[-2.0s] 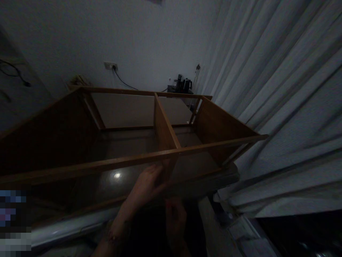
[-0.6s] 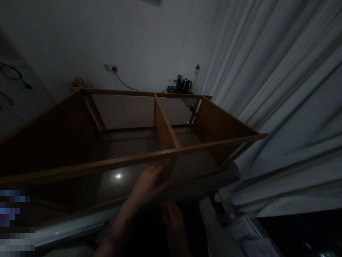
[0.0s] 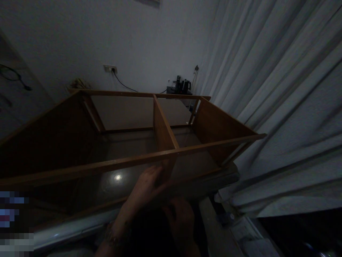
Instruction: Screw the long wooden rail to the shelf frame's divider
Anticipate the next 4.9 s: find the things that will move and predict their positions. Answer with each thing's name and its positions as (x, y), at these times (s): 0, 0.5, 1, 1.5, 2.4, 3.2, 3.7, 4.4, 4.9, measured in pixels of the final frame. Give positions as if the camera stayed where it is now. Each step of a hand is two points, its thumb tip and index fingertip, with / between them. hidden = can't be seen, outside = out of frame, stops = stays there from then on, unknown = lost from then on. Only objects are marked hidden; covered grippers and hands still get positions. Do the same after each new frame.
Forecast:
right hand: (168, 206)/(169, 205) (171, 202)/(169, 205) (175, 202)/(167, 206) (171, 203)/(168, 208) (168, 205)/(167, 201) (165, 212)/(163, 199) (172, 203)/(166, 197) (176, 202)/(173, 197) (171, 203)/(166, 207)

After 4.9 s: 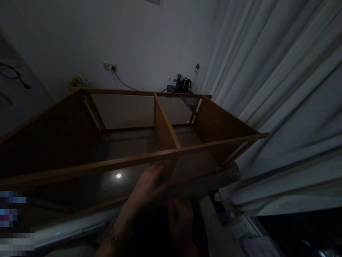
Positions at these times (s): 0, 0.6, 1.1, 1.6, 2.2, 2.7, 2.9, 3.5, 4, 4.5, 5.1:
right hand: (172, 202)/(167, 206) (171, 202)/(164, 212) (169, 201)/(166, 201) (171, 199)/(165, 216) (169, 201)/(167, 206) (172, 202)/(167, 202) (173, 202)/(168, 195) (175, 200)/(173, 197) (173, 203)/(171, 208) (172, 201)/(172, 198) (167, 208)/(165, 205)

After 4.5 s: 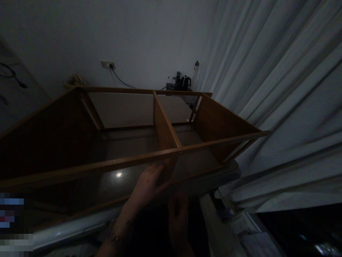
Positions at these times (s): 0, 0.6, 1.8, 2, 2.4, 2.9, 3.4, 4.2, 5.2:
right hand: (173, 200)/(172, 197) (168, 207)/(165, 204) (175, 200)/(174, 197) (174, 203)/(174, 203) (173, 201)/(174, 204) (174, 200)/(174, 194) (171, 208)/(166, 196) (167, 201)/(164, 205) (172, 202)/(174, 201)

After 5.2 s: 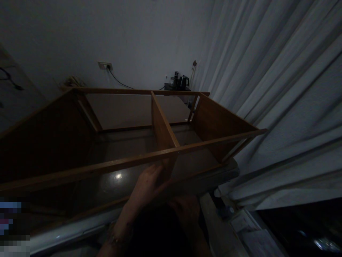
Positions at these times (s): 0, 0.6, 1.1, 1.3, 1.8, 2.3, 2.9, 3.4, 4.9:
right hand: (172, 202)/(174, 201) (173, 201)/(170, 206) (174, 202)/(169, 196) (173, 201)/(166, 196) (169, 203)/(166, 204) (169, 205)/(165, 199) (176, 200)/(168, 193) (176, 204)/(173, 201) (172, 197)/(167, 209)

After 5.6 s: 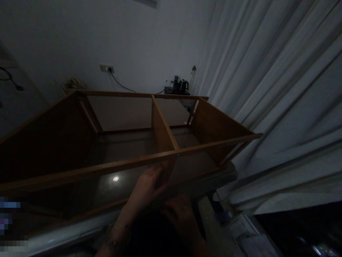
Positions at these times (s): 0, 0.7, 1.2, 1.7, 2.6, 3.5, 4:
right hand: (164, 210)/(165, 207) (168, 205)/(162, 203) (172, 203)/(164, 208) (175, 202)/(165, 204) (171, 205)/(173, 203) (166, 207)/(164, 202) (168, 203)/(163, 200)

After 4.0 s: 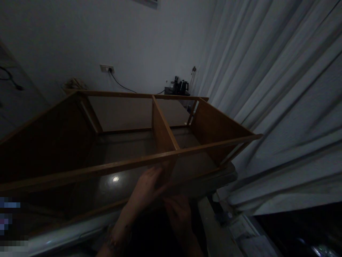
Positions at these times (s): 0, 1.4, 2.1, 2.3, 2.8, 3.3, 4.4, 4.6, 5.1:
left hand: (169, 183)/(166, 171) (168, 183)/(165, 172) (168, 183)/(165, 171) (167, 183)/(165, 171) (168, 183)/(165, 171) (167, 183)/(163, 173) (164, 184)/(159, 176) stops
right hand: (169, 203)/(163, 201) (169, 204)/(171, 197) (169, 210)/(164, 201) (164, 208)/(163, 206) (170, 204)/(165, 208) (192, 196)/(184, 202) (171, 202)/(165, 202) (172, 201)/(166, 203) (162, 206)/(159, 203)

